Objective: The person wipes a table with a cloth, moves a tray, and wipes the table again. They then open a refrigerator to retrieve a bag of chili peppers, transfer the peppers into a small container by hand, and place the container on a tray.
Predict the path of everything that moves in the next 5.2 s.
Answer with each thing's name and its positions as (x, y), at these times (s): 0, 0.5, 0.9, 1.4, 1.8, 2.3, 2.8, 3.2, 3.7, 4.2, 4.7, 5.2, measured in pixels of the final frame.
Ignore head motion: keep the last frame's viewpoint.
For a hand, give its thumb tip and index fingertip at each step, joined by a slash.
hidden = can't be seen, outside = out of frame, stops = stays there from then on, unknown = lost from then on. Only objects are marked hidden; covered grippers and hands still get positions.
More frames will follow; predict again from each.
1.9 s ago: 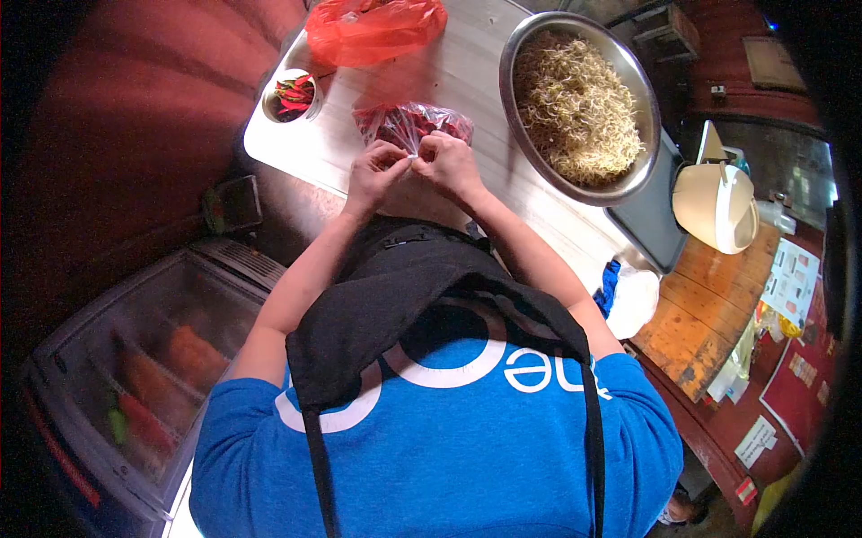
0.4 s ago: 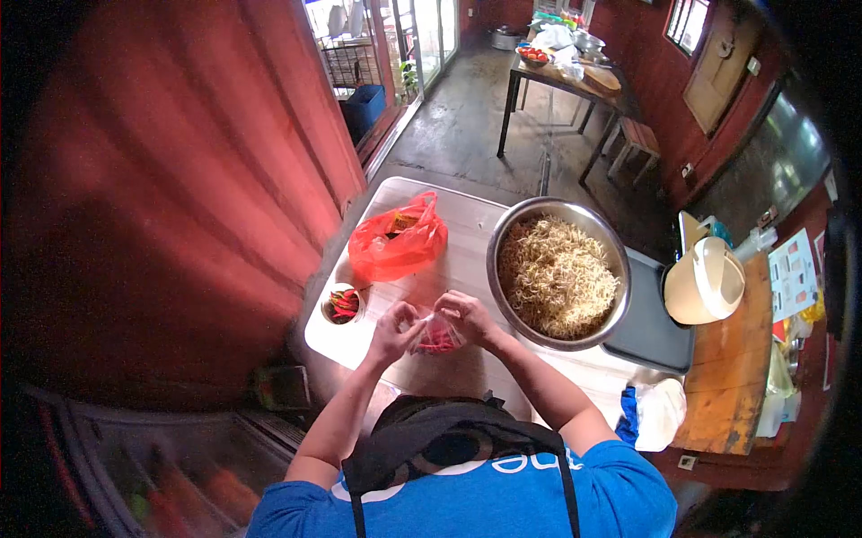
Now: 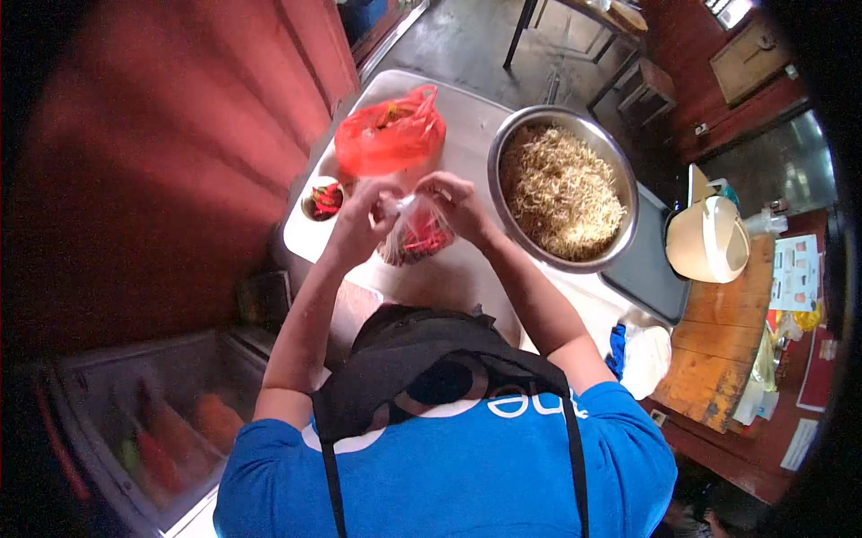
clear plastic bag of red chili peppers: (415, 233) (430, 249) (435, 257) (443, 255) (421, 246) (426, 252) (430, 251) (417, 231) (416, 210) (420, 219) (413, 231) (413, 231)
handful of red chili peppers: hidden hidden hidden hidden hidden hidden hidden hidden (406, 209) (415, 208) (314, 182) (308, 194)
left hand: (394, 213)/(396, 192) (415, 242)/(410, 235) (422, 227)/(421, 232) (418, 269)/(424, 263) (461, 283)/(462, 269) (387, 270)/(391, 244) (405, 268)/(416, 222) (382, 213)/(387, 163) (388, 213)/(389, 179) (394, 233)/(391, 201) (326, 241)/(308, 220) (323, 218)/(292, 184)
right hand: (427, 194)/(421, 186) (430, 232)/(420, 220) (442, 255)/(449, 236) (490, 261)/(497, 259) (466, 277)/(463, 270) (455, 258)/(454, 246) (421, 257)/(413, 246) (413, 217)/(409, 209) (401, 209)/(394, 200) (419, 213)/(406, 197) (317, 187)/(307, 175) (321, 196)/(300, 185)

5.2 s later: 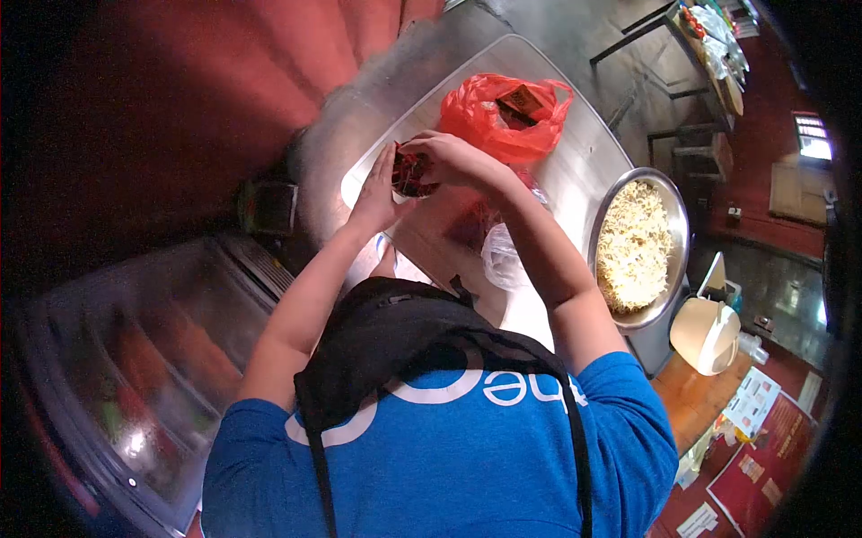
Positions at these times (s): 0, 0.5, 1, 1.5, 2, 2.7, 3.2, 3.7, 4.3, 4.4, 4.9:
clear plastic bag of red chili peppers: (493, 242) (493, 242) (504, 220) stops
small round white container of chilies: (412, 172) (425, 170) (424, 172) (422, 169) (420, 167) (425, 168) (411, 172) (409, 173) (406, 175) (406, 175) (395, 185)
small green chili stem: hidden (447, 153) (447, 153) (447, 153) (447, 153) (447, 153) (447, 153) (447, 172) (497, 100) hidden hidden
left hand: (418, 197)/(390, 139) (431, 181)/(435, 145) (427, 159)/(438, 148) (438, 185)/(445, 155) (428, 194)/(432, 162) (424, 198)/(434, 129) (407, 202)/(418, 154) (403, 210)/(419, 176) (336, 166)/(327, 137) (308, 177)/(294, 158) (295, 330)/(295, 327)
right hand: (428, 174)/(405, 148) (514, 282)/(521, 288) (527, 231)/(530, 221) (526, 228)/(529, 221) (529, 228)/(534, 222) (482, 161)/(486, 150) (451, 163)/(453, 149) (449, 170)/(457, 165) (496, 109)/(503, 89) (447, 148)/(448, 115) (412, 204)/(369, 155)

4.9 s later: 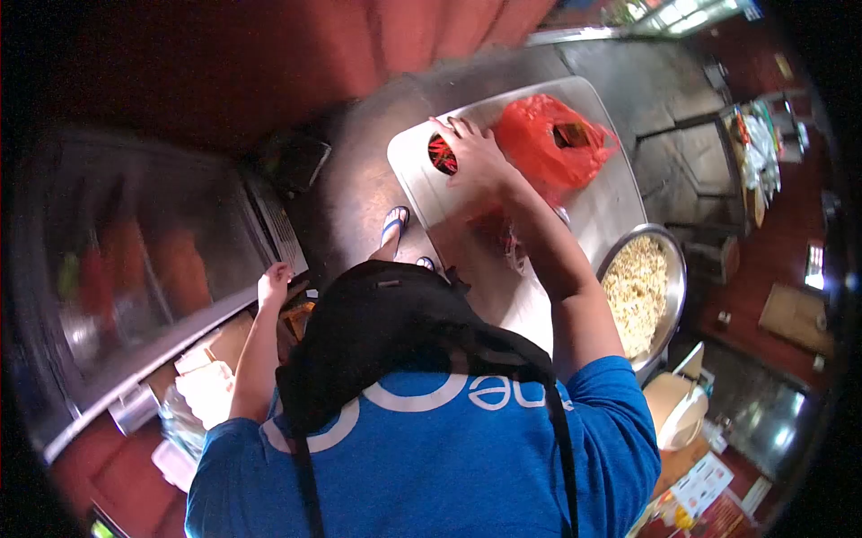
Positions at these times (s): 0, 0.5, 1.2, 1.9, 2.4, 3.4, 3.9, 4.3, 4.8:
small round white container of chilies: (447, 152) (445, 155) (451, 186) (448, 72) (475, 26) (664, 77) (705, 153) (734, 247) (709, 380)
left hand: (285, 265)/(285, 263) (174, 365)/(164, 368) (160, 333)/(160, 336) (292, 104)/(291, 110) outside unknown
right hand: (455, 175)/(437, 115) (449, 178)/(430, 114) (446, 210)/(450, 140) (437, 83)/(470, 41) (459, 21)/(506, 7) (661, 64)/(690, 86) (710, 140)/(725, 169) (742, 238)/(748, 263) (719, 372)/(715, 396)

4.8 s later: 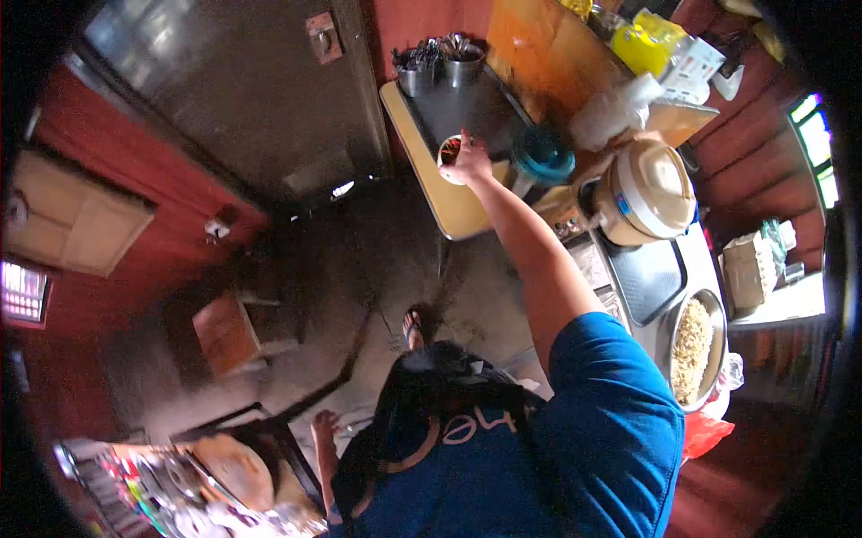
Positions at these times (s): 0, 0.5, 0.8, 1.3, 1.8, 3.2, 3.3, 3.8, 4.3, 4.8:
clear plastic bag of red chili peppers: (727, 379) (727, 379) (727, 379) (727, 379) (727, 379) (727, 379) (720, 385) (744, 400) (740, 450) outside
left hand: (325, 406)/(330, 407) (317, 365)/(319, 365) (312, 337)/(314, 337) (480, 336)/(478, 334) (654, 461)/(656, 458) (737, 398)/(728, 380) (733, 377)/(723, 371) (754, 390)/(754, 388) (760, 444)/(761, 439) outside/(692, 525)
right hand: (442, 168)/(466, 121) (437, 156)/(461, 116) (439, 241)/(438, 211) (594, 480)/(600, 479) outside (698, 495)/(700, 490) (705, 486)/(706, 480) (739, 424)/(746, 403) (731, 450)/(732, 446) outside

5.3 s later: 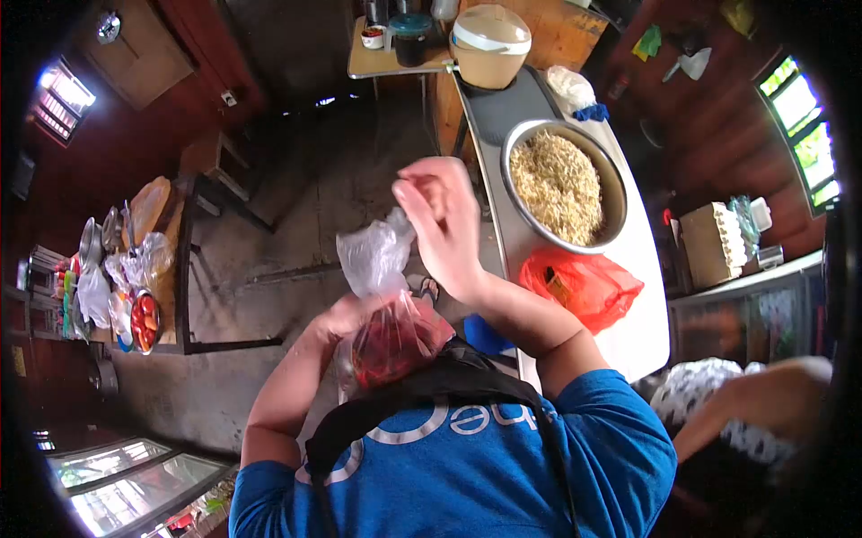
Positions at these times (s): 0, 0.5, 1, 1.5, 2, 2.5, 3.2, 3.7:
clear plastic bag of red chili peppers: (393, 327) (431, 185) (464, 129) (549, 357) (576, 419) (520, 462) (610, 435) (662, 362)
left hand: (396, 295)/(410, 292) (450, 129)/(467, 140) (507, 105)/(511, 116) (701, 258)/(705, 264) (586, 426)/(584, 426) (544, 473)/(550, 476) (631, 441)/(633, 443) (683, 364)/(686, 355)
right hand: (399, 185)/(407, 177) (431, 150)/(410, 103) (529, 121)/(535, 119) (687, 266)/(702, 285) (576, 440)/(566, 432) (562, 494)/(566, 495) (642, 450)/(649, 452) (686, 394)/(689, 393)

